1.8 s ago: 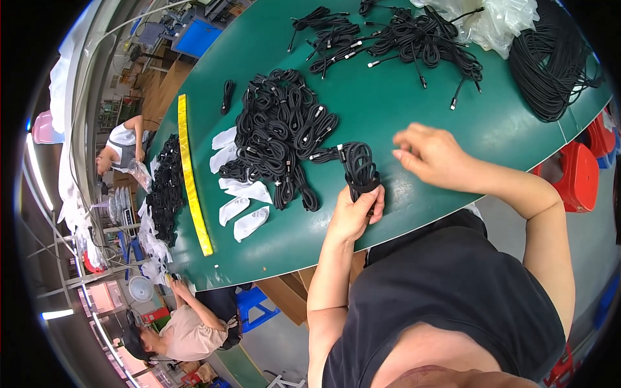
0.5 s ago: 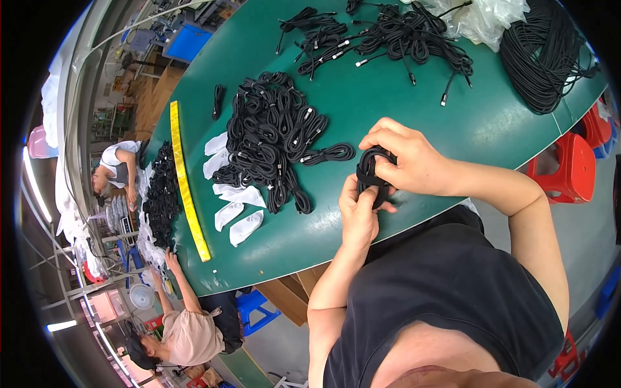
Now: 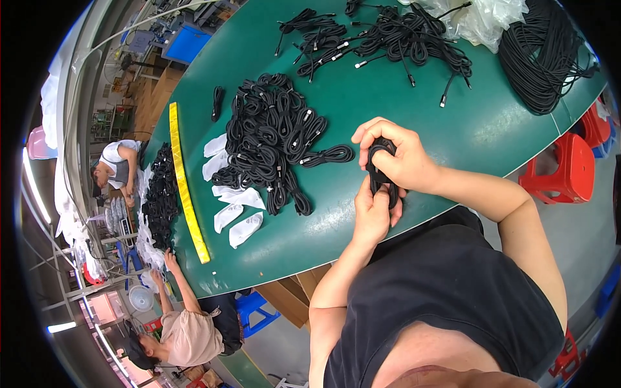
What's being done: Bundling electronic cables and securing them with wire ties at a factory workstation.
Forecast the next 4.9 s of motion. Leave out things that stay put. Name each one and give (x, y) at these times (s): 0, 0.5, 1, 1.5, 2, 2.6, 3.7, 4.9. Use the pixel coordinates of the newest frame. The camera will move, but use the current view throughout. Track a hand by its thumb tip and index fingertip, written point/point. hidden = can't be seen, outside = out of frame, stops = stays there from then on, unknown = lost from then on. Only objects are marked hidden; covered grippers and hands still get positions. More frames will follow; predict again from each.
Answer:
thick bunch of coiled black cable: (382, 172) (374, 174) (381, 173) (390, 177) (379, 174) (362, 171) (369, 166) (356, 185)
left hand: (384, 184)/(390, 180) (372, 180)/(380, 183) (381, 180)/(387, 179) (395, 186)/(405, 187) (389, 181)/(394, 184) (373, 187)/(380, 187) (371, 184)/(374, 179) (351, 199)/(372, 205)
right hand: (377, 153)/(367, 149) (378, 159)/(358, 152) (362, 140)/(353, 139) (357, 140)/(351, 142) (365, 141)/(362, 128) (382, 181)/(391, 175) (373, 177)/(373, 170) (374, 186)/(375, 182)

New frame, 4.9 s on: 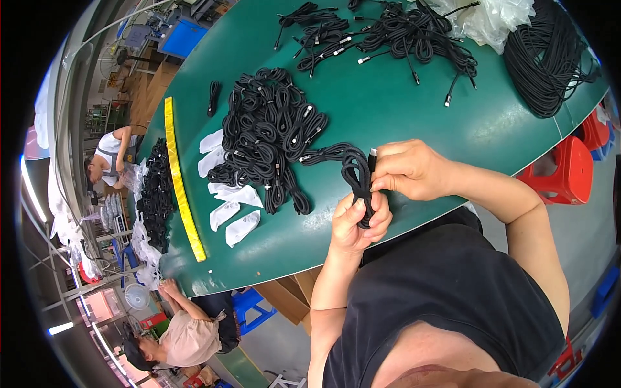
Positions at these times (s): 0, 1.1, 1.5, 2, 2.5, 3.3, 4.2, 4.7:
thick bunch of coiled black cable: (359, 186) (358, 177) (364, 178) (371, 167) (362, 165) (360, 169) (375, 167) (385, 181)
left hand: (354, 201)/(375, 207) (352, 189)/(379, 173) (357, 180)/(376, 175) (359, 182)/(366, 171) (331, 180)/(332, 162) (340, 183)/(324, 157) (342, 181)/(347, 168) (359, 183)/(360, 184)
right hand: (378, 188)/(378, 183) (375, 147)/(358, 139) (385, 169)/(361, 140) (389, 146)/(370, 134) (391, 173)/(375, 142) (383, 160)/(368, 153) (388, 142)/(373, 146) (391, 167)/(381, 170)

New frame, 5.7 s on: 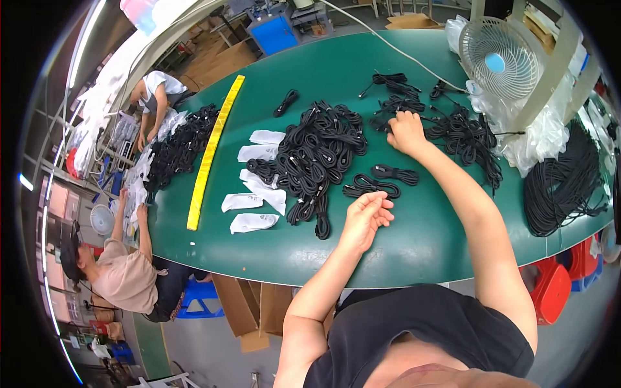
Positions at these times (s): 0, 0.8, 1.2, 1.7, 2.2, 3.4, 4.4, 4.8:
coiled black cable with tie: (388, 120) (377, 209) (386, 221) (377, 217) (375, 217) (374, 221) (342, 149) (368, 214)
left hand: (378, 199)/(384, 195) (377, 217)/(387, 207) (368, 215)/(383, 202) (380, 227)/(382, 209) (377, 225)/(368, 215) (365, 236)/(367, 220) (337, 213)/(354, 207) (368, 226)/(371, 208)
right hand: (394, 134)/(396, 126) (398, 230)/(399, 218) (413, 224)/(403, 214) (405, 228)/(407, 224) (392, 243)/(399, 239) (384, 208)/(378, 197) (353, 163)/(352, 144) (383, 241)/(387, 208)

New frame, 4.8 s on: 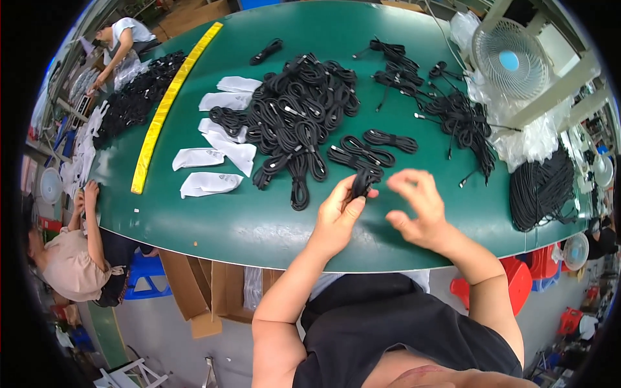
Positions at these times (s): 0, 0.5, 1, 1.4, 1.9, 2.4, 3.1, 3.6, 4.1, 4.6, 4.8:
coiled black cable with tie: (363, 184) (381, 215) (384, 231) (375, 231) (377, 229) (395, 214) (407, 196) (416, 187) (404, 177) hidden hidden
left hand: (363, 200)/(366, 178) (382, 231)/(381, 205) (379, 239)/(387, 225) (365, 223)/(375, 233) (359, 214)/(379, 231) (374, 192)/(395, 220) (376, 172)/(393, 185) (379, 167)/(400, 198) (380, 169)/(400, 189) (378, 143)/(395, 143) (387, 152)/(396, 151)
right hand: (384, 219)/(394, 179) (382, 216)/(382, 188) (400, 217)/(391, 199) (391, 222)/(386, 202) (382, 208)/(376, 197) (404, 155)/(385, 164) (439, 144)/(417, 147) (453, 143)/(427, 147) (454, 126)/(411, 123) (446, 115)/(450, 108) (457, 117)/(461, 113)

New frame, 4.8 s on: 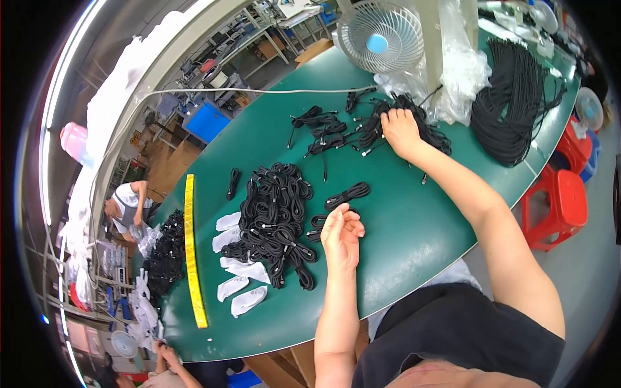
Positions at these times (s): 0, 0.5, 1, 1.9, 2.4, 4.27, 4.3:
coiled black cable with silver plugs: (395, 113) (353, 163) (348, 213) (352, 212) (355, 216) (358, 203) (358, 203)
left hand: (337, 214)/(346, 206) (326, 220)/(319, 207) (344, 217)/(350, 201) (348, 215)/(351, 202) stops
right hand: (389, 126)/(389, 120) (352, 172)/(341, 132) (351, 204)/(347, 198) (350, 189)/(352, 185) (350, 209)/(356, 202) (353, 180)/(350, 176) (353, 179)/(350, 176)

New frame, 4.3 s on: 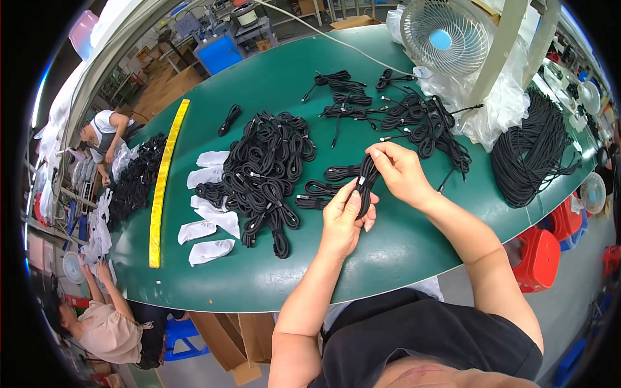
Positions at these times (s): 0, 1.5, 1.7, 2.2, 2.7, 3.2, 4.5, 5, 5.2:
coiled black cable with silver plugs: (366, 182) (273, 174) stops
coiled black cable with black strap: (344, 113) (335, 153) (336, 176) (321, 179) (331, 180) (331, 179) (331, 181) (326, 182) (323, 174)
left hand: (356, 193)/(362, 177) (314, 180)/(301, 166) (343, 182)/(336, 168) (325, 181)/(328, 169) (340, 184)/(338, 175) (336, 183)/(335, 177) (324, 188)/(345, 177) (307, 187)/(314, 166) (302, 184)/(308, 159)
right hand: (373, 155)/(369, 151) (366, 143)/(349, 137) (362, 176)/(343, 166) (358, 193)/(361, 177) (352, 192)/(354, 187) (350, 188)/(351, 184) (360, 166)/(354, 149) (359, 174)/(361, 166) (360, 180)/(364, 175)

